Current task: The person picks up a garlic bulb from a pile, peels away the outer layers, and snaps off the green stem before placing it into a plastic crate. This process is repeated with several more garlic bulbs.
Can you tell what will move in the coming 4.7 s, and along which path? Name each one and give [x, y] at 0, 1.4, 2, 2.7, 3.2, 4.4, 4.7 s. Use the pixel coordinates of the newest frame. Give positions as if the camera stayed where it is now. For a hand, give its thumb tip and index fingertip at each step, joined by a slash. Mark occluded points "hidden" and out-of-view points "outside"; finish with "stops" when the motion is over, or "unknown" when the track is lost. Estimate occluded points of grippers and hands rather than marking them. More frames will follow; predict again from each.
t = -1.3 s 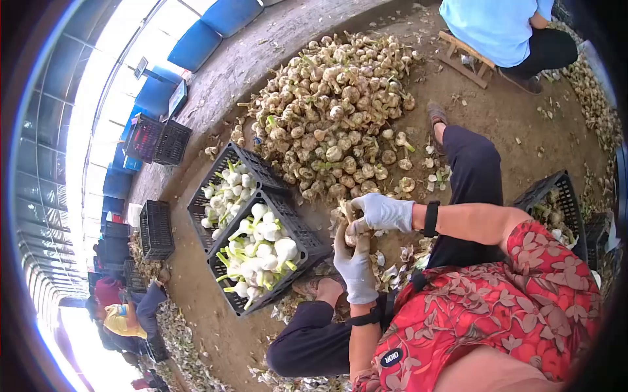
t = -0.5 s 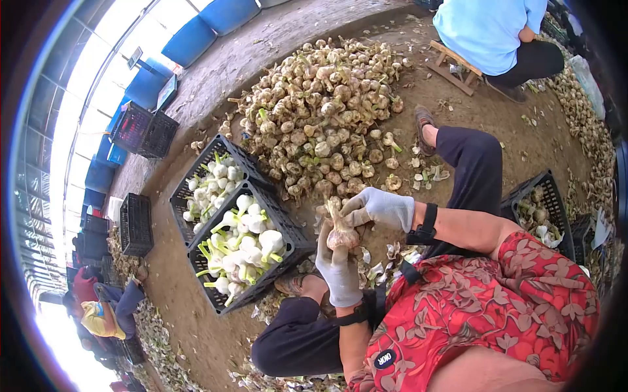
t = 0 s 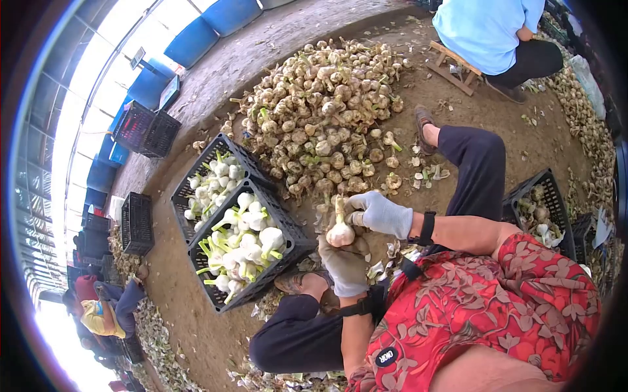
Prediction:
garlic bulb: [341, 233] [342, 233] [349, 230] [342, 241] [343, 246] [377, 249] [361, 247]
left hand: [323, 235]/[338, 216] [342, 233]/[324, 224] [339, 234]/[339, 223] [323, 246]/[334, 226] [321, 246]/[339, 235] [372, 251]/[376, 237] [347, 247]/[363, 235]
right hand: [350, 222]/[341, 216] [355, 226]/[353, 221] [354, 215]/[350, 213] [349, 236]/[344, 219] [350, 231]/[346, 230] [362, 214]/[359, 207] [370, 216]/[354, 211]

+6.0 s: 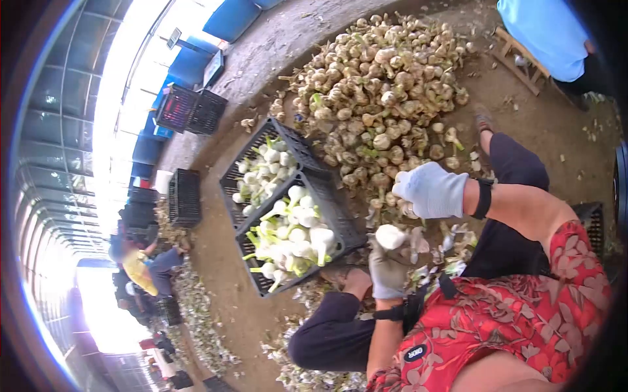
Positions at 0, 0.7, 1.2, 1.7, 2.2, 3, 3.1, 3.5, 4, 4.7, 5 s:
garlic bulb: hidden hidden [394, 233] [370, 199] [376, 194] [376, 208] [381, 213] [406, 226] [388, 258] [384, 265] [398, 274]
left hand: [370, 242]/[387, 231] [373, 208]/[374, 206] [388, 225]/[394, 226] [392, 200]/[369, 184] [387, 190]/[368, 181] [386, 208]/[347, 201] [389, 209]/[349, 207] [401, 232]/[404, 211] [385, 264]/[385, 239] [376, 269]/[384, 248] [383, 277]/[397, 253]
right hand: [411, 205]/[403, 195] [392, 127]/[392, 125] [387, 165]/[383, 156] [368, 197]/[374, 181] [384, 185]/[381, 185] [393, 192]/[386, 188] [391, 200]/[383, 197] [401, 129]/[405, 129] [401, 255]/[387, 247] [401, 256]/[393, 247] [402, 274]/[404, 260]

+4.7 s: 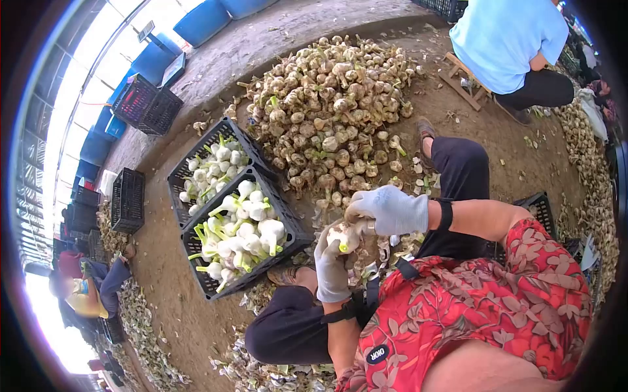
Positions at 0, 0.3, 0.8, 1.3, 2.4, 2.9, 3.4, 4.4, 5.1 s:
garlic bulb: [343, 237] [357, 248] [356, 236] [345, 230] [241, 230] hidden hidden hidden hidden
garlic bulb: hidden hidden hidden hidden hidden hidden hidden [363, 216] [347, 220]
left hand: [335, 240]/[341, 223] [343, 249]/[352, 230] [346, 239]/[345, 218] [332, 233]/[329, 219] [229, 238]/[246, 222] [389, 206]/[388, 197] [398, 181]/[387, 174] [361, 215]/[353, 202] [325, 227]/[350, 212]
right hand: [359, 226]/[351, 217] [362, 244]/[362, 235] [367, 227]/[360, 219] [364, 215]/[361, 206] [346, 143]/[339, 140] [390, 85]/[385, 83] [388, 105]/[385, 102] [374, 202]/[365, 195] [382, 192]/[373, 195]

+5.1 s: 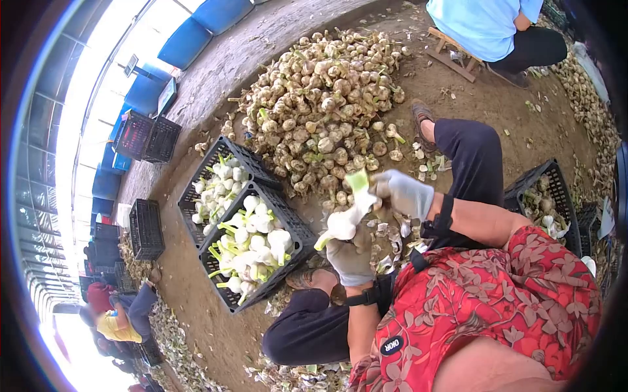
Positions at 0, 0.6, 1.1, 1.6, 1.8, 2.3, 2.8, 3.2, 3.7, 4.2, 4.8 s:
garlic bulb: [341, 225] [340, 217] [340, 238] [337, 235] [339, 236] [326, 247] [336, 235] [327, 238] [355, 228] [363, 229] [365, 244]
garlic bulb: hidden hidden hidden hidden hidden hidden hidden hidden [379, 196] [349, 207] [350, 222]
left hand: [322, 235]/[345, 216] [322, 231]/[336, 214] [319, 234]/[335, 217] [319, 236]/[325, 216] [319, 234]/[326, 219] [309, 246]/[308, 217] [319, 233]/[318, 206] [315, 236]/[310, 223] [343, 215]/[344, 210] [350, 213]/[351, 203] [353, 227]/[343, 216]
right hand: [372, 193]/[364, 197] [357, 221]/[353, 209] [368, 190]/[366, 189] [350, 240]/[347, 227] [347, 239]/[346, 231] [388, 246]/[383, 234] [349, 236]/[341, 227] [406, 220]/[408, 213] [384, 197]/[382, 189] [362, 200]/[361, 181] [355, 213]/[349, 214]

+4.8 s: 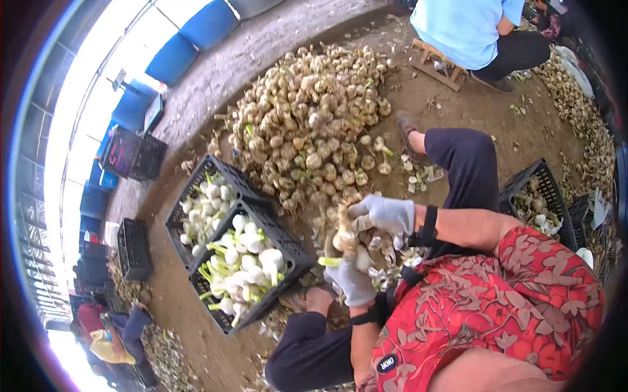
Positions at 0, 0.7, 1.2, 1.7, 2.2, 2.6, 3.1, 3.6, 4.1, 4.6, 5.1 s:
garlic bulb: [361, 260] [356, 262] [354, 259] [362, 270] [376, 268] [379, 261] hidden hidden hidden hidden hidden
garlic bulb: [344, 238] [342, 239] [340, 236] [352, 247] [373, 246] [381, 236] [392, 239] [378, 230] [365, 232] [263, 236] hidden
left hand: [349, 243]/[337, 232] [349, 243]/[333, 235] [323, 244]/[335, 230] [335, 253]/[352, 235] [378, 254]/[374, 234] [392, 245]/[383, 230] [397, 246]/[380, 236] [389, 243]/[376, 235] [373, 236]/[359, 229] [244, 231]/[254, 223] [326, 214]/[326, 211]
right hand: [350, 229]/[343, 231] [354, 225]/[346, 218] [355, 243]/[352, 236] [369, 230]/[366, 237] [349, 197]/[341, 199] [374, 166]/[367, 169] [409, 208]/[392, 184] [380, 230]/[371, 228] [378, 214]/[360, 212] [323, 176]/[316, 179] [327, 130]/[319, 133]

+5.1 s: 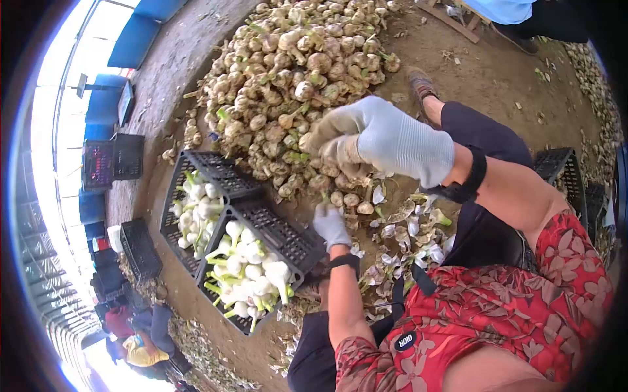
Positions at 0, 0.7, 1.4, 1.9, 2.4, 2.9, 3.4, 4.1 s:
garlic bulb: hidden [346, 222] [347, 290] [358, 297] [351, 285] [367, 284] [345, 270] [355, 286]
left hand: [331, 204]/[329, 200] [347, 224]/[333, 216] [357, 293]/[331, 277] [358, 313]/[341, 282] [337, 300]/[348, 274] [361, 298]/[349, 273] [338, 297]/[345, 266] [332, 293]/[347, 273]
right hand: [327, 153]/[314, 152] [356, 166]/[341, 165] [340, 289]/[341, 269] [366, 279]/[361, 278] [363, 268]/[352, 259] [376, 266]/[370, 259] [366, 262]/[360, 258] [384, 237]/[375, 229]

